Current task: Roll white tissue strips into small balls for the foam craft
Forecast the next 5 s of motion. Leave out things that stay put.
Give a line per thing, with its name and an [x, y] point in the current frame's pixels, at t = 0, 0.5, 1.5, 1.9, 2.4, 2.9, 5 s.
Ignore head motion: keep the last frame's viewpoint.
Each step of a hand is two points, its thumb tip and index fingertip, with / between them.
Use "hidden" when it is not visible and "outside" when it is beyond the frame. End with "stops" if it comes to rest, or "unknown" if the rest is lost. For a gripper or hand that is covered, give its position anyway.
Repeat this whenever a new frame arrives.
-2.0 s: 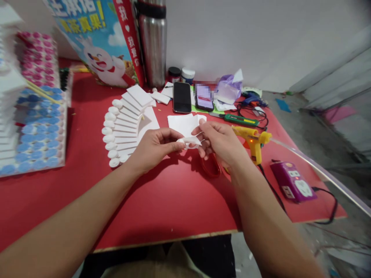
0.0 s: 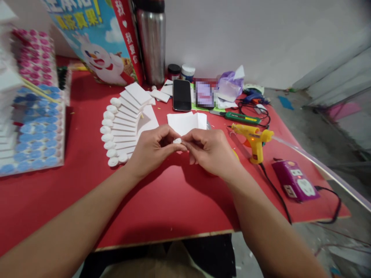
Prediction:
small white tissue ball: [177, 141] [180, 140] [181, 140] [184, 140] [185, 140] [184, 142] [186, 146]
left hand: [183, 145]/[180, 143] [187, 141]/[185, 139] [179, 141]/[182, 140] [186, 140]/[185, 141] [188, 140]/[185, 141] [188, 140]/[185, 144] [193, 151]/[186, 144]
right hand: [182, 142]/[181, 150] [186, 138]/[187, 144] [192, 134]/[188, 136] [185, 139]/[187, 135] [221, 146]/[223, 157] unknown

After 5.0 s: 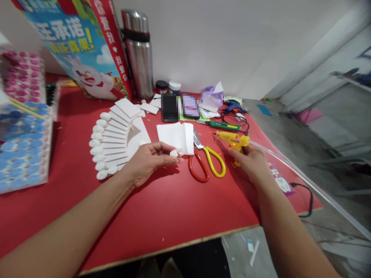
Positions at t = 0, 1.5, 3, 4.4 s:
small white tissue ball: [174, 154] [164, 141] [165, 140] [169, 145]
yellow hot glue gun: [235, 143] [197, 149] [199, 147] [232, 143]
left hand: [180, 158]/[174, 152] [168, 139]/[166, 140] [167, 138]/[166, 141] [173, 145]/[173, 146]
right hand: [227, 148]/[230, 150] [190, 153]/[194, 168] [191, 152]/[198, 168] unknown

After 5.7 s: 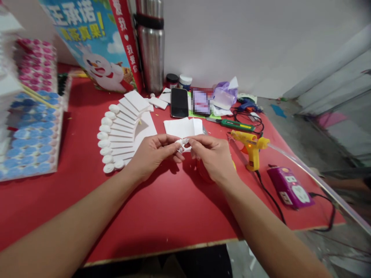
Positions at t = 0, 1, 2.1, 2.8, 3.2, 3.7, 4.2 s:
small white tissue ball: [180, 144] [180, 144] [177, 143] [175, 141] [173, 139] [174, 140] [178, 145]
left hand: [184, 144]/[183, 144] [185, 143]/[181, 144] [186, 147]/[173, 145] [183, 145]/[172, 143] [178, 139]/[169, 138] [179, 142]/[169, 140] [184, 148]/[177, 145]
right hand: [191, 141]/[185, 142] [191, 145]/[180, 146] [187, 154]/[173, 141] [185, 155]/[173, 137] [179, 159]/[171, 131] [187, 157]/[173, 139] [197, 151]/[182, 150]

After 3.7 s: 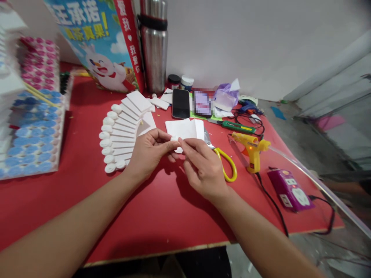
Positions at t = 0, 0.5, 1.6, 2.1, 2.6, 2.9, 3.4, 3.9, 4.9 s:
small white tissue ball: [176, 141] [179, 146] [183, 145] [182, 147] [185, 151] [185, 149] [183, 146] stops
scissors with red and yellow handles: [218, 155] [218, 155] [218, 155] [218, 155] [218, 155] [218, 155] [218, 155] [212, 154] [206, 165]
left hand: [180, 142]/[171, 141] [185, 149]/[178, 145] [187, 148]/[180, 145] [190, 151]/[183, 148] [190, 154]/[187, 151] [190, 151]/[188, 151] [187, 147]/[186, 146] [186, 146]/[184, 143] [187, 148]/[187, 143]
right hand: [189, 158]/[175, 140] [199, 152]/[184, 151] [197, 148]/[190, 141] [191, 150]/[189, 148] [191, 150]/[191, 153] [198, 146]/[197, 150] [219, 155]/[222, 163] [213, 165]/[220, 158] [197, 181]/[207, 158]

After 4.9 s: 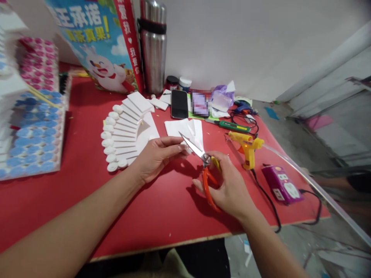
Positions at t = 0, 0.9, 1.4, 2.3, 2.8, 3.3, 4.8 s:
scissors with red and yellow handles: [206, 161] [201, 161] [201, 162] [201, 162] [201, 162] [202, 162] [222, 158]
right hand: [197, 178]/[206, 156] [194, 176]/[200, 153] [194, 171]/[199, 153] [194, 172]/[199, 154] [195, 172]/[200, 154] [194, 172]/[201, 154] [210, 167]/[214, 153]

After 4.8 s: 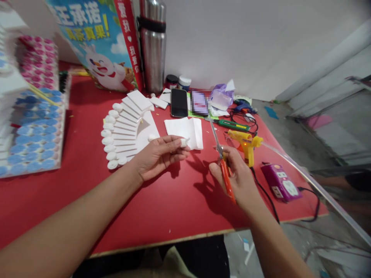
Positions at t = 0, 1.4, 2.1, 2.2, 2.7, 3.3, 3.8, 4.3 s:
small white tissue ball: [183, 143] [186, 144] [187, 146] [187, 145] [171, 144] [153, 144] hidden hidden
scissors with red and yellow handles: [221, 155] [224, 152] [217, 152] [216, 152] [215, 151] [217, 162] stops
white tissue sheet: [184, 130] [184, 130] [184, 130] [184, 130] [184, 130] [184, 130] [184, 130] [191, 135]
left hand: [184, 143]/[185, 141] [186, 146]/[186, 141] [186, 147]/[190, 141] [186, 148]/[188, 137] [155, 142]/[155, 145] [157, 128]/[154, 129] [172, 108]/[173, 109] [185, 137]/[181, 121]
right hand: [209, 165]/[214, 151] [209, 159]/[212, 151] [212, 159]/[224, 149] [211, 158]/[222, 149] [213, 157]/[223, 152] [199, 135]/[201, 136] [205, 131]/[204, 134] [204, 128]/[206, 133]

